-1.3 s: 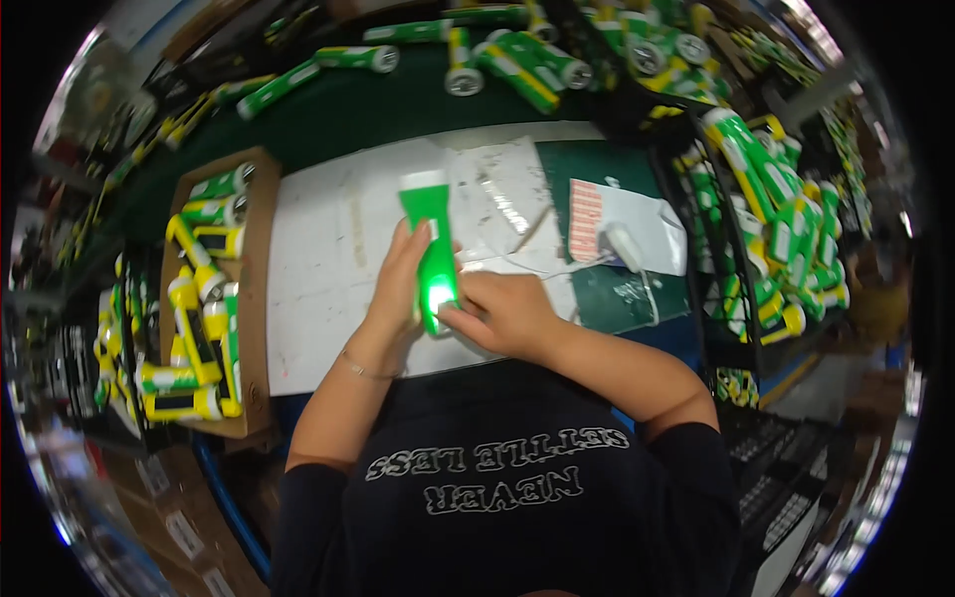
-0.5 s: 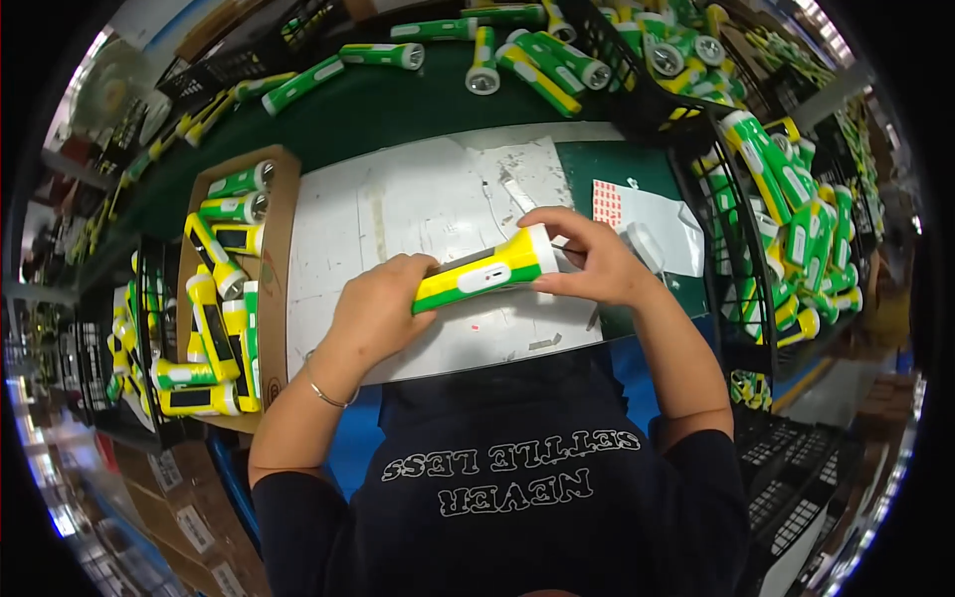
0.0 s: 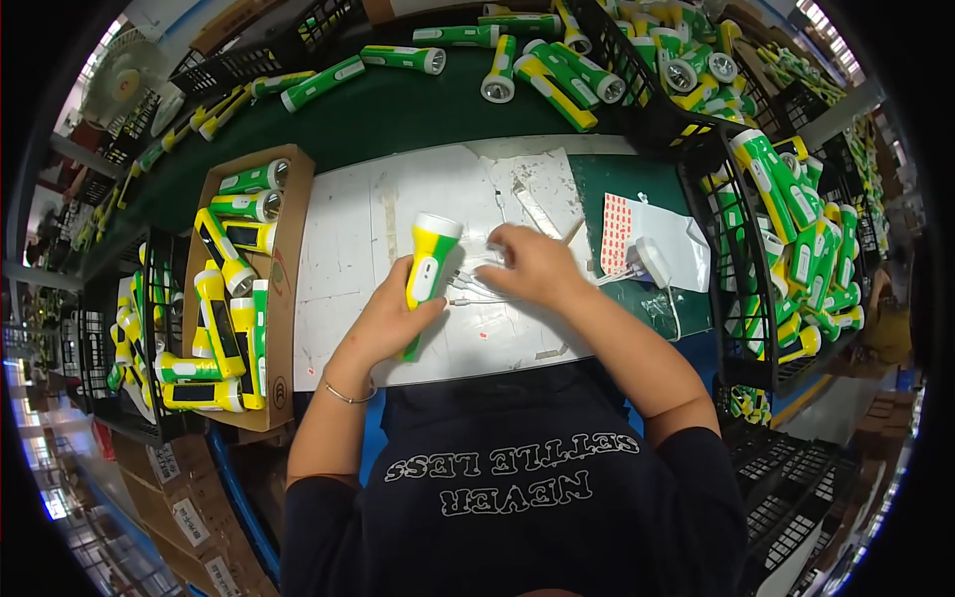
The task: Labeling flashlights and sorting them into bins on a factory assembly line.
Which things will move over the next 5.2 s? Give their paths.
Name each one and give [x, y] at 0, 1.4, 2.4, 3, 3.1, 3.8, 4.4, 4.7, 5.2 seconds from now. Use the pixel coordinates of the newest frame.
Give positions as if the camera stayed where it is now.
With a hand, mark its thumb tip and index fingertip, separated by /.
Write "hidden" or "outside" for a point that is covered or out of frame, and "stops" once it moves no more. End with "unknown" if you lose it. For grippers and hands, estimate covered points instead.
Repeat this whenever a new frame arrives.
green and yellow flashlight: [427, 278] [478, 252] [685, 45] [700, 21] [696, 12] hidden hidden hidden hidden
white charging cable: [500, 294] [526, 306] [528, 285] stops
left hand: [447, 308]/[429, 266] [484, 291]/[459, 231] [416, 224]/[434, 189] [411, 186]/[437, 171] [411, 179]/[435, 166] [434, 171]/[449, 165] [426, 175]/[445, 171] [419, 177]/[433, 174] [425, 183]/[440, 179]
right hand: [485, 280]/[489, 245] [502, 268]/[509, 274] [681, 69]/[692, 101] [671, 43]/[715, 44] [673, 32]/[716, 36] [682, 48]/[698, 50] [644, 32]/[683, 17] outside [655, 72]/[673, 48]

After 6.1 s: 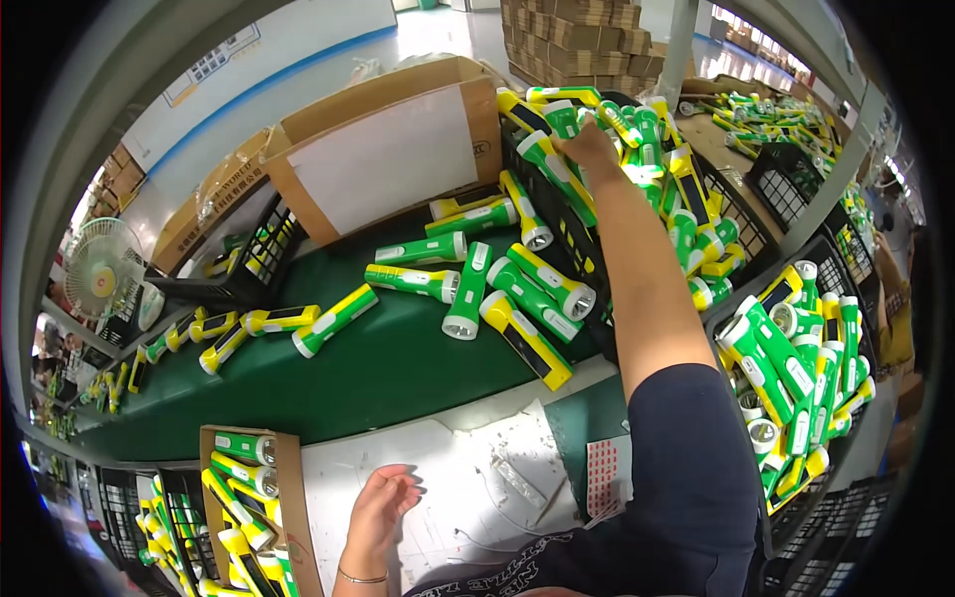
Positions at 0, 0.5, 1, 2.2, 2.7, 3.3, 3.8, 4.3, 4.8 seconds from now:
green and yellow flashlight: [525, 340] [525, 340] [525, 340] [525, 340] [525, 340] [483, 377] [453, 525] [448, 542] [448, 564]
green and yellow flashlight: hidden [610, 213] [602, 160] [594, 188] [601, 199] [612, 238] [612, 238] [612, 238] hidden
right hand: [548, 144]/[581, 114] [600, 212]/[622, 199] [603, 164]/[611, 162] [581, 173]/[603, 180] [586, 168]/[614, 160] [497, 420]/[513, 367] [534, 506]/[527, 503] [522, 536]/[520, 534] [491, 581]/[499, 580]

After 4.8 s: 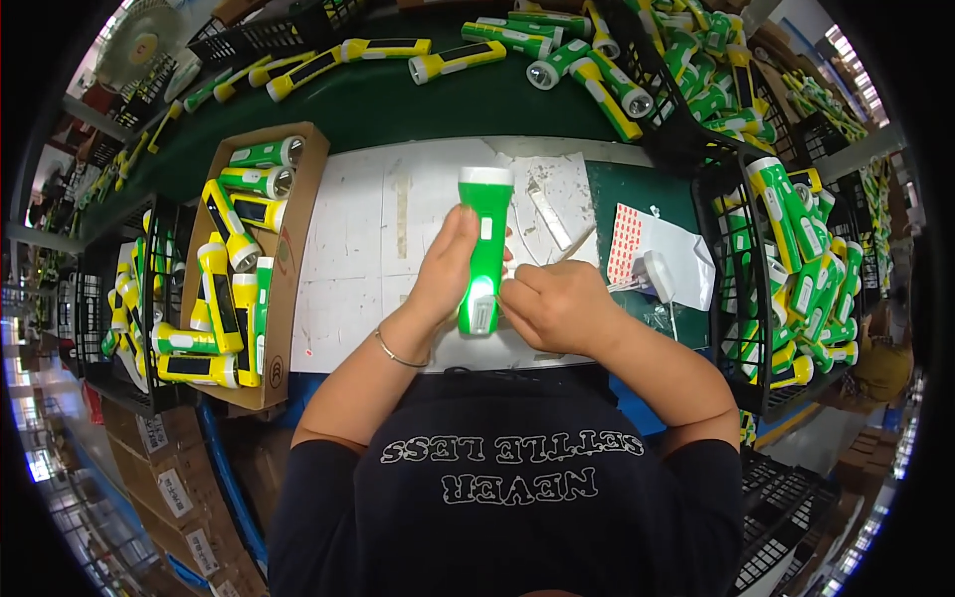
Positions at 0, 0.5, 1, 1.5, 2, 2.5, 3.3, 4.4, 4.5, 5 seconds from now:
green and yellow flashlight: [482, 251] [479, 255] [493, 269] [473, 238] [453, 231] [481, 221] [692, 52] [683, 59] stops
green and yellow flashlight: [604, 99] [604, 99] [604, 99] [604, 99] [604, 99] [604, 99] [604, 99] [493, 219] [485, 235] [488, 245]
left hand: [466, 207]/[493, 215] [491, 232]/[492, 222] [459, 302]/[465, 259] [454, 293]/[449, 245] [469, 274]/[439, 228] [469, 266]/[450, 213] [427, 215]/[445, 174] [471, 168]/[510, 172] [472, 179]/[506, 191] [488, 199]/[506, 212]
right hand: [508, 313]/[520, 310] [506, 275]/[546, 284] [533, 300]/[520, 227] [523, 243]/[528, 204] [510, 228]/[510, 230] [507, 238]/[509, 244] [667, 108]/[676, 119] [528, 253]/[510, 246] [524, 269]/[510, 262] [536, 276]/[538, 270]

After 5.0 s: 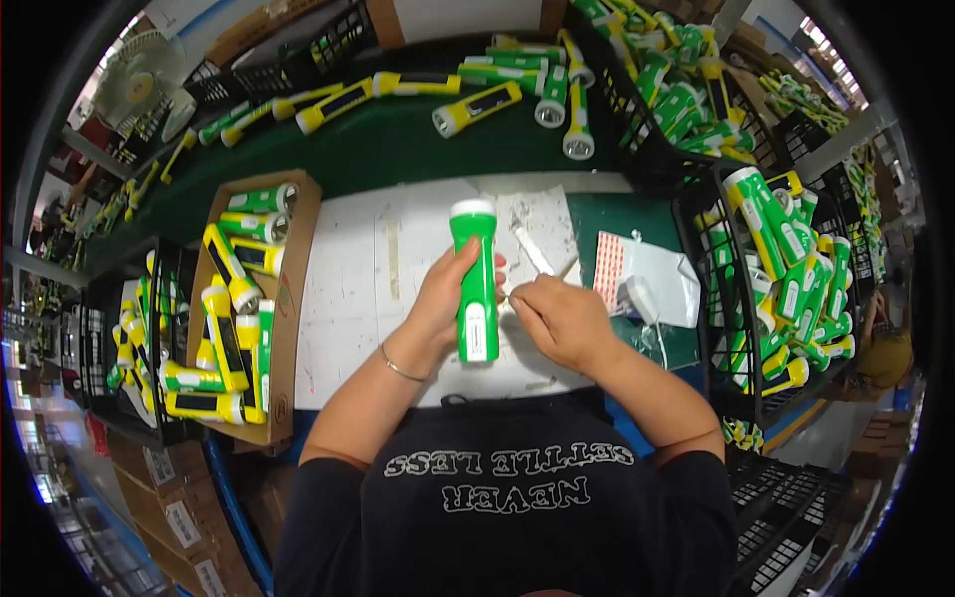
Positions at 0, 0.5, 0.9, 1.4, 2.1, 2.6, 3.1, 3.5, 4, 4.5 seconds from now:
green and yellow flashlight: [476, 281] [455, 280] [462, 292] [469, 298] [440, 285] [468, 266] [466, 223] [684, 103] [670, 105] [670, 105]
green and yellow flashlight: [577, 119] [577, 119] [577, 119] [577, 119] [577, 119] [577, 119] [577, 119] [577, 119] [605, 118] [486, 271]
left hand: [470, 239]/[489, 249] [433, 226]/[460, 232] [484, 273]/[476, 256] [419, 340]/[421, 308] [458, 305]/[432, 270] [471, 299]/[448, 251] [463, 261]/[453, 216] [438, 260]/[447, 220] [464, 272]/[452, 230] [483, 247]/[501, 244]
right hand: [518, 309]/[520, 302] [490, 401]/[514, 392] [510, 277]/[542, 280] [531, 314]/[515, 247] [481, 285]/[484, 284] [488, 278]/[489, 285] [487, 297]/[499, 269] [659, 109]/[689, 119] [590, 141]/[605, 123] [533, 199]/[542, 204]

